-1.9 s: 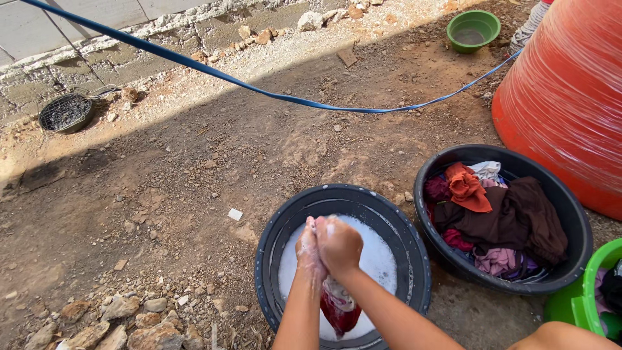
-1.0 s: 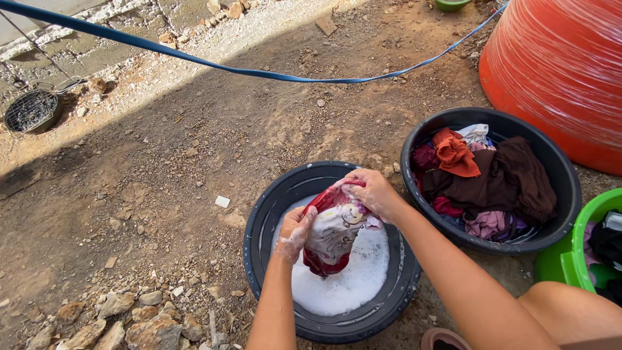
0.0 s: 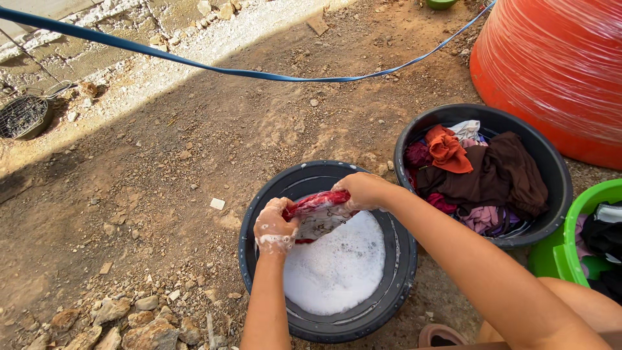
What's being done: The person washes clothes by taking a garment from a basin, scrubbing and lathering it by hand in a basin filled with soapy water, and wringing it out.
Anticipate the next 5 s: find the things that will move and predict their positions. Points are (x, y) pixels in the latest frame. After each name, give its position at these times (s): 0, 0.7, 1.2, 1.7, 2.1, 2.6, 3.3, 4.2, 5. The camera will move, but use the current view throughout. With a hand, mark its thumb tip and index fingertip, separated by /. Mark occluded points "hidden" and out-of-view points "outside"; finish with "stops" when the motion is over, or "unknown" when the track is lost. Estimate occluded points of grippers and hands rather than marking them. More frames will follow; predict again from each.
red and white printed garment: (318, 214) (332, 223) (318, 231) (319, 201) (326, 170) (372, 85) hidden hidden hidden
left hand: (300, 217)/(294, 207) (308, 236)/(307, 231) (300, 199)/(299, 195) (294, 178)/(308, 184) (311, 149)/(327, 152) (353, 78)/(343, 74) unknown
right hand: (337, 217)/(332, 201) (363, 213)/(348, 210) (348, 213)/(333, 208) (312, 176)/(319, 183) (326, 147)/(330, 149) (385, 86)/(371, 73) unknown

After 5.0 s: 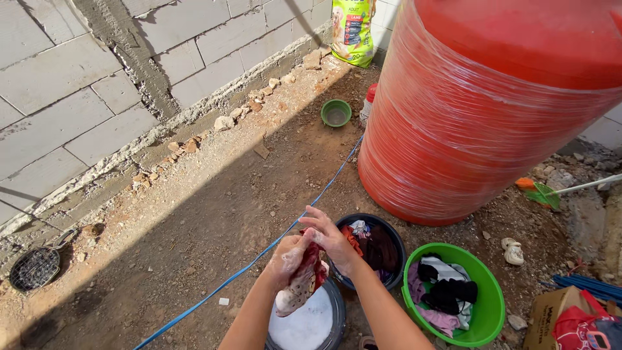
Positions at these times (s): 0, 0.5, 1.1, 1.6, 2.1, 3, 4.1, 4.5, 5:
red and white printed garment: (303, 278) (307, 256) (308, 281) (296, 273) (281, 254) (286, 271) (302, 255) (290, 265) (273, 255)
left hand: (307, 230)/(315, 247) (291, 228)/(301, 233) (293, 225)/(302, 234) (302, 243)/(285, 240) (280, 215)/(289, 221) (279, 223)/(290, 228) (286, 225)/(295, 227) (280, 228)/(290, 233) (268, 223)/(280, 230)
right hand: (312, 233)/(310, 213) (313, 232)/(315, 224) (303, 219)/(308, 229) (296, 252)/(294, 249) (281, 237)/(293, 239) (285, 265)/(277, 235) (289, 207)/(301, 206) (282, 221)/(288, 224) (269, 246)/(274, 246)

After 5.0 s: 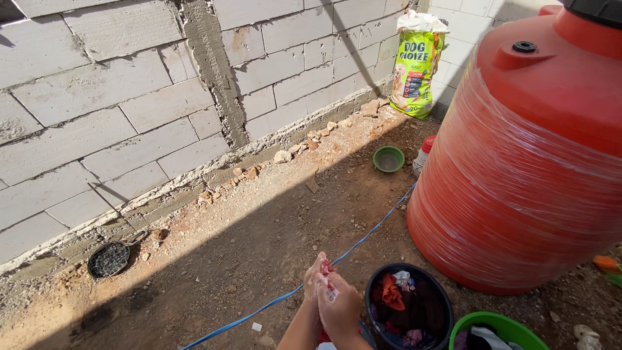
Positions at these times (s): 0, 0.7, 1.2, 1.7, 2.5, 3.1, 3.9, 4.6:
red and white printed garment: (327, 284) (366, 303) (361, 302) (372, 311) (364, 316) (365, 290) (358, 310) (349, 297)
left hand: (325, 253)/(336, 262) (343, 268)/(359, 275) (354, 310)/(341, 301) (339, 271)/(355, 269) (353, 273)/(360, 284) (345, 283)/(343, 282) (344, 271)/(355, 279) (334, 259)/(337, 262)
right hand: (326, 274)/(330, 276) (351, 255)/(350, 246) (365, 282)/(365, 280) (354, 255)/(352, 267) (351, 275)/(352, 276) (367, 263)/(362, 259) (350, 268)/(350, 262) (343, 283)/(356, 279)

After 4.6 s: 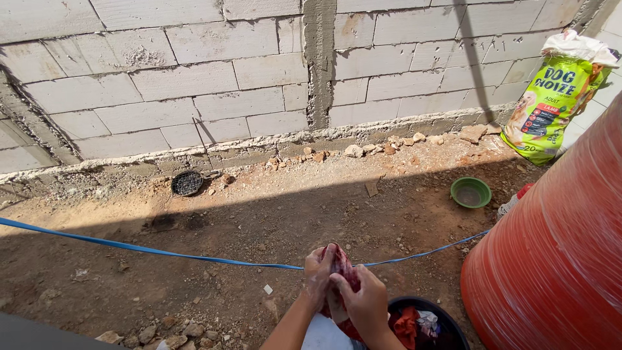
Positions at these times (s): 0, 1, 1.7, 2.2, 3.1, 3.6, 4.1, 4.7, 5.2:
red and white printed garment: (339, 292) (338, 311) (348, 286) (343, 295) (350, 290) (339, 298) (352, 307) (342, 296) (342, 311)
left hand: (342, 252)/(345, 256) (337, 308)/(329, 301) (337, 263)/(353, 275) (332, 266)/(340, 277) (333, 265)/(338, 274) (326, 251)/(337, 260) (360, 303)/(348, 294) (338, 264)/(348, 268) (339, 264)/(348, 278)
right hand: (336, 275)/(352, 278) (348, 303)/(353, 298) (344, 283)/(346, 290) (334, 280)/(337, 285) (365, 271)/(363, 267) (330, 289)/(331, 290) (362, 292)/(355, 276) (344, 265)/(347, 280) (348, 263)/(352, 273)

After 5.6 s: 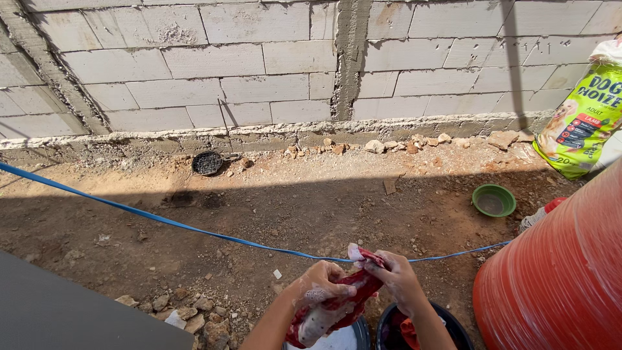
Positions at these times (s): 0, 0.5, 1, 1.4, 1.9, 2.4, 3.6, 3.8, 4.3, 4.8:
red and white printed garment: (337, 304) (364, 301) (347, 297) (352, 301) (346, 293) (342, 282) (340, 314) (341, 299) (346, 284) (355, 282)
left hand: (350, 286)/(348, 280) (356, 257)/(366, 265) (348, 251)/(360, 254) (344, 280)/(334, 292) (341, 230)/(352, 237) (341, 240)/(352, 249) (343, 245)/(357, 256) (336, 252)/(347, 261) (332, 282)/(328, 275) (352, 249)/(361, 253)
right hand: (366, 263)/(364, 264) (368, 243)/(365, 260) (349, 269)/(351, 259) (378, 270)/(376, 263) (347, 256)/(345, 263) (344, 243)/(347, 250) (343, 252)/(341, 257) (345, 248)/(346, 258) (360, 267)/(358, 260) (363, 248)/(360, 258)

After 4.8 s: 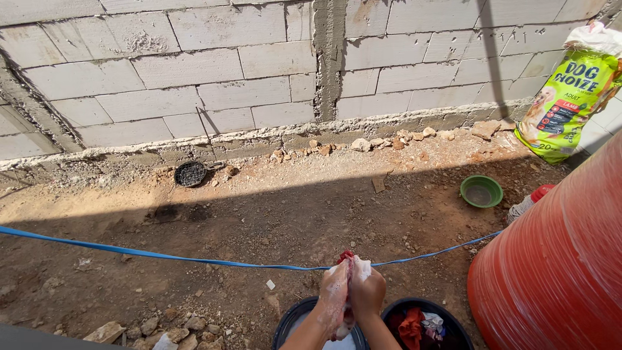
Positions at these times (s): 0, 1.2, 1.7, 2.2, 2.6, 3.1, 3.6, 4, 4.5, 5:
red and white printed garment: (348, 297) (341, 272) (344, 305) (345, 289) (335, 319) (335, 290) (353, 308) (335, 301) (336, 315) (325, 284)
left hand: (344, 261)/(353, 266) (333, 253)/(344, 265) (335, 271)/(345, 273) (329, 254)/(338, 264) (337, 262)/(346, 271) (316, 243)/(327, 247) (325, 258)/(337, 266) (329, 261)/(336, 271) (352, 283)/(338, 287) (335, 257)/(343, 271)
right hand: (354, 260)/(352, 271) (328, 280)/(337, 286) (356, 250)/(354, 264) (331, 282)/(327, 290) (341, 266)/(336, 256) (324, 289)/(332, 292) (328, 277)/(331, 278) (341, 267)/(343, 270) (347, 294)/(347, 274) (311, 295)/(327, 307)

